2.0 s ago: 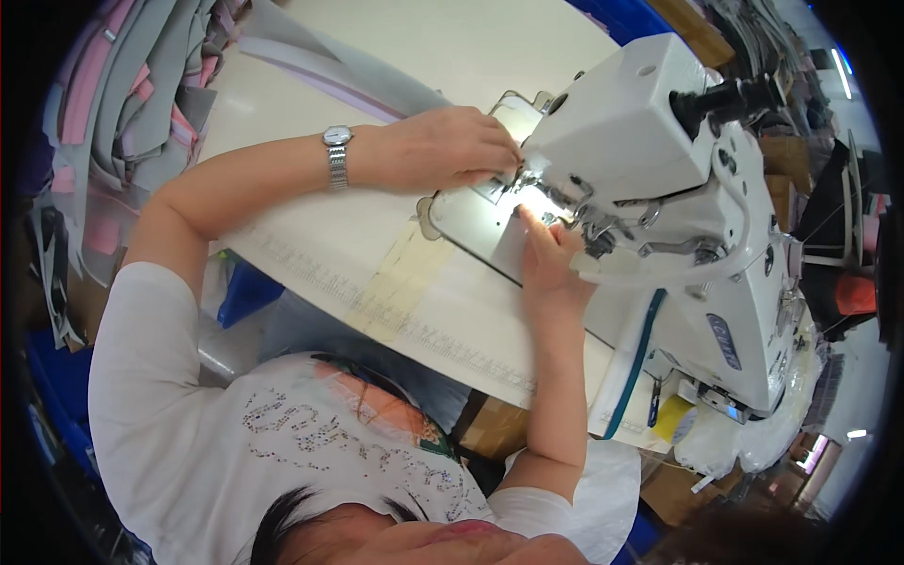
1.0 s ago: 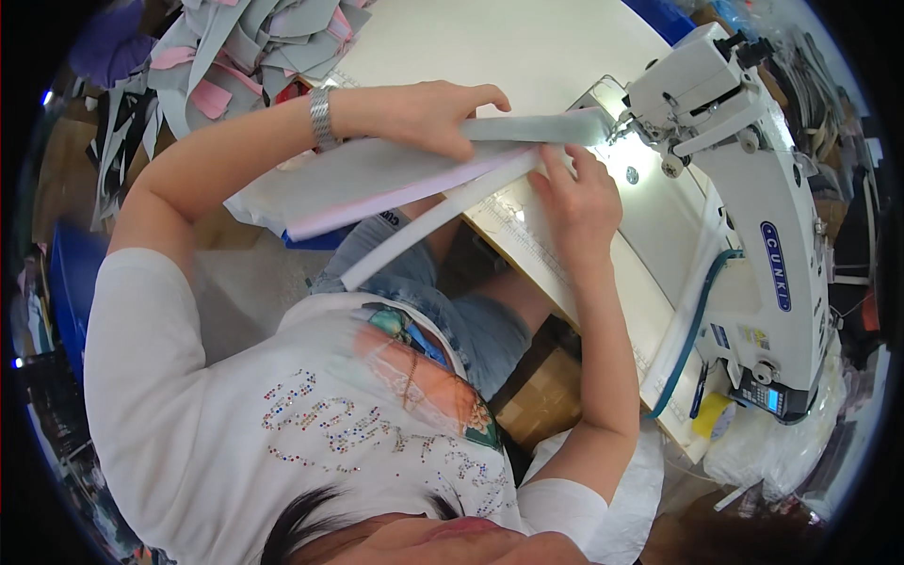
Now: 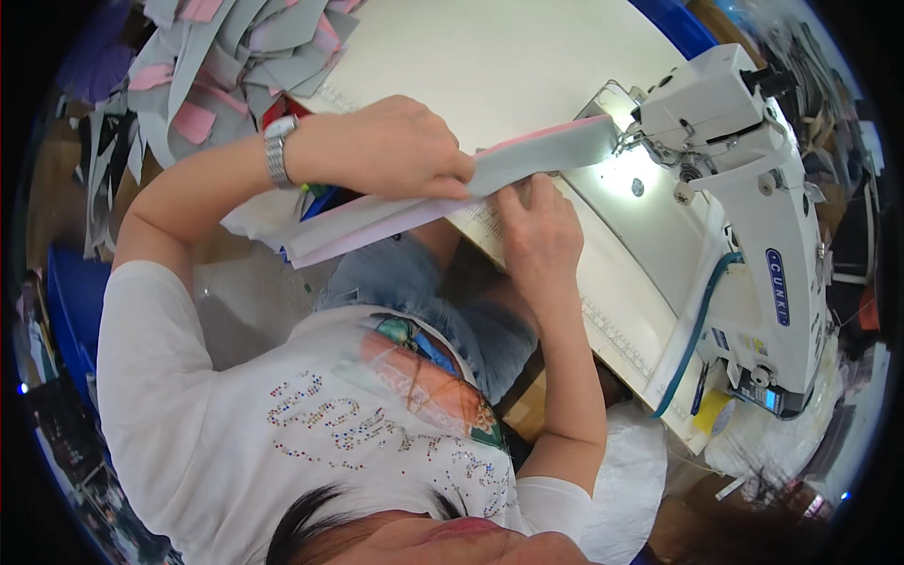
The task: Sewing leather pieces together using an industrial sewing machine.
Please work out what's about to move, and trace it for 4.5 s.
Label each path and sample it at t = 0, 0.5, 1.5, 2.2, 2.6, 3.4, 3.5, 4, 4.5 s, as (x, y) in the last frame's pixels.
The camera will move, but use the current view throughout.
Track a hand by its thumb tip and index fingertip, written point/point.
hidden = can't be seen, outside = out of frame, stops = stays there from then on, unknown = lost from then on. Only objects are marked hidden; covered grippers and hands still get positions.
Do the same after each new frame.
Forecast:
grey and pink layered leather strip: (469, 181) (477, 185) (472, 225) (518, 230) (521, 235) (514, 234) (507, 235) (509, 247) (503, 246)
left hand: (439, 186)/(449, 165) (549, 166)/(567, 160) (562, 190)/(583, 175) (560, 212)/(575, 180) (559, 217)/(574, 185) (485, 259)/(498, 232) (486, 251)/(496, 230) (506, 238)/(512, 237) (500, 261)/(522, 241)
right hand: (511, 210)/(507, 176) (492, 222)/(503, 188) (519, 244)/(523, 228) (532, 270)/(533, 248) (539, 270)/(536, 250) (540, 246)/(547, 221) (522, 254)/(533, 222) (516, 260)/(520, 242) (511, 276)/(516, 259)

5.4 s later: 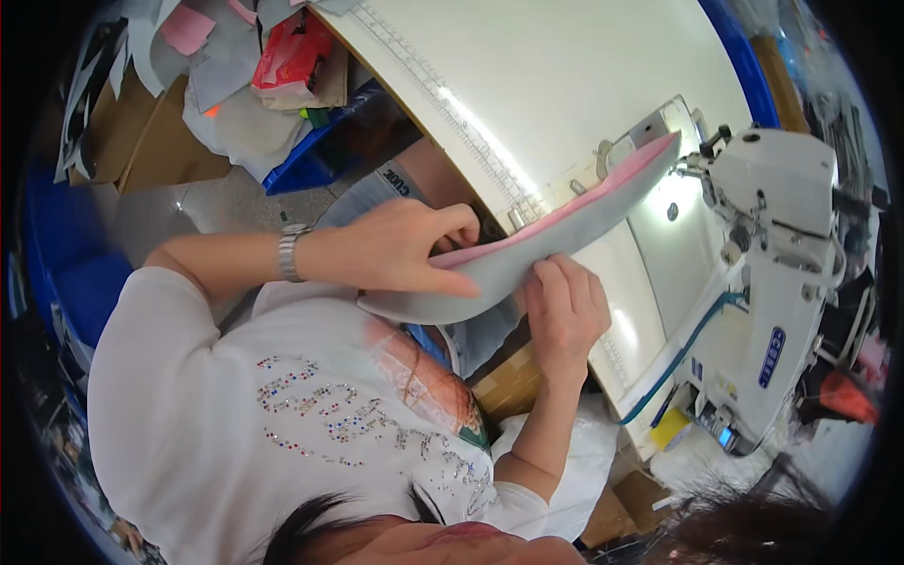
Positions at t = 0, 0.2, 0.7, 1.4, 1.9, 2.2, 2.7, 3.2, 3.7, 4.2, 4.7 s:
grey and pink layered leather strip: (530, 247) (516, 254) (517, 255) (539, 232) (543, 236) (547, 234) (576, 208) (582, 204) (591, 201) (621, 193) (628, 183)
left hand: (461, 282)/(467, 251) (487, 294)/(492, 278) (493, 278)/(481, 287) (572, 211)/(591, 199) (574, 218)/(593, 208) (569, 221)/(596, 211) (606, 195)/(626, 184) (608, 203)/(622, 189) (491, 338)/(549, 293) (516, 267)/(535, 246) (512, 249)/(528, 224)
right hand: (534, 286)/(540, 264) (529, 278)/(536, 240) (522, 279)/(531, 252) (496, 296)/(505, 285) (506, 299)/(514, 276) (509, 300)/(517, 275) (558, 260)/(567, 241) (579, 244)/(591, 228) (596, 233)/(599, 219) (519, 284)/(496, 280) (490, 267)/(486, 268)

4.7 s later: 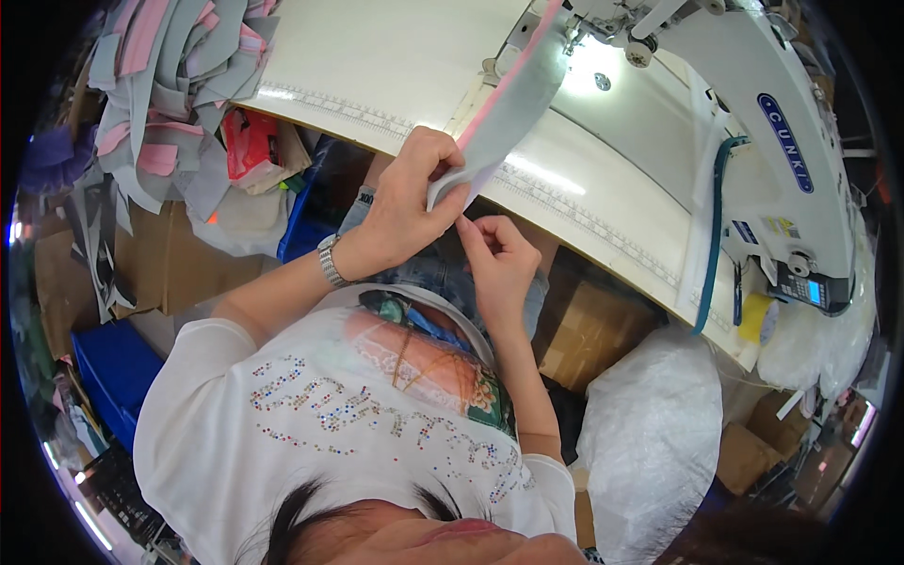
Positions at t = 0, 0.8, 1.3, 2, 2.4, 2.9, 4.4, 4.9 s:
grey and pink layered leather strip: (531, 78) (530, 85) (528, 90) (527, 89) (530, 89) (530, 91) (527, 104) (516, 91)
left hand: (462, 191)/(455, 160) (454, 227)/(470, 218) (432, 232)/(450, 210) (436, 219)/(439, 203) (441, 226)/(442, 222) (438, 228)/(438, 229) (480, 134)/(498, 103) (495, 162)/(496, 131)
right hand: (464, 223)/(464, 227) (451, 235)/(446, 239) (459, 229)/(450, 238) (473, 215)/(451, 223) (462, 226)/(452, 232) (462, 237)/(456, 250) (483, 248)/(479, 235) (443, 270)/(441, 253)

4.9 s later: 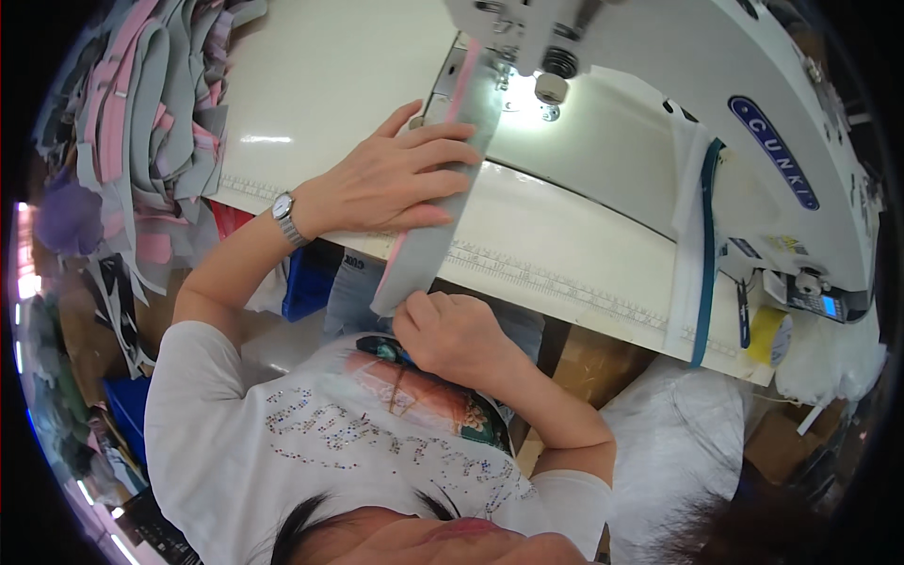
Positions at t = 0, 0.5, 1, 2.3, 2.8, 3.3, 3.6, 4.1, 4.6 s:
grey and pink layered leather strip: (463, 141) (454, 133) (464, 132) (475, 87) (488, 54) (484, 37) (486, 34) outside outside
left hand: (449, 223)/(450, 187) (445, 224)/(456, 188) (451, 220)/(458, 198) (446, 213)/(444, 192) (480, 161)/(484, 139) (456, 152)/(464, 140) (458, 150)/(467, 140) (457, 131)/(473, 121) (474, 94)/(487, 89)
right hand: (417, 330)/(412, 315) (406, 344)/(414, 341) (412, 347)/(419, 344) (456, 261)/(439, 236) (493, 201)/(482, 187) (503, 176)/(488, 159) (518, 187)/(500, 162) (535, 166)/(512, 146) (540, 138)/(522, 117)

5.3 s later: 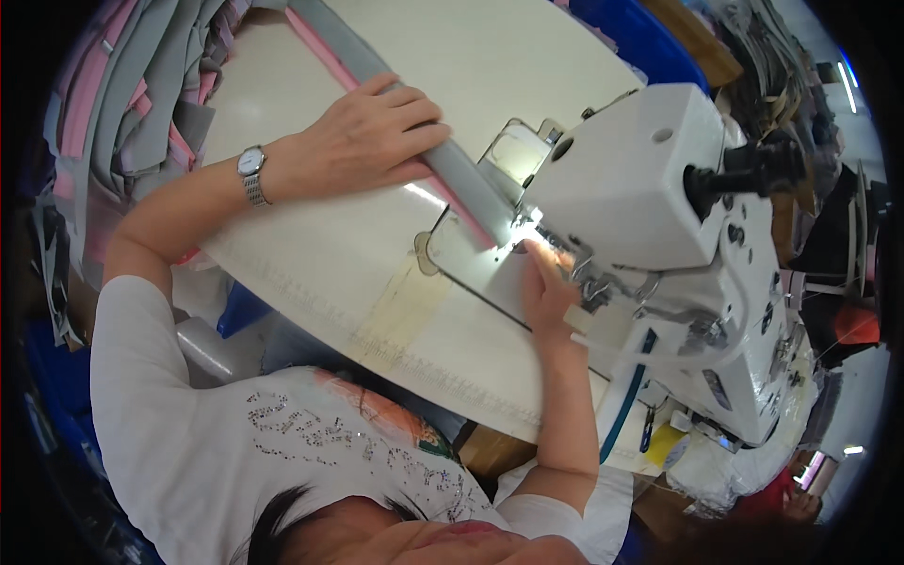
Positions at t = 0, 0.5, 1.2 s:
grey and pink layered leather strip: (403, 113) (410, 112) (401, 139)
left hand: (417, 170)/(444, 133) (477, 227)/(485, 213) (473, 238)/(488, 236)
right hand: (533, 263)/(525, 253) (524, 257)/(510, 235) (531, 261)/(518, 237)

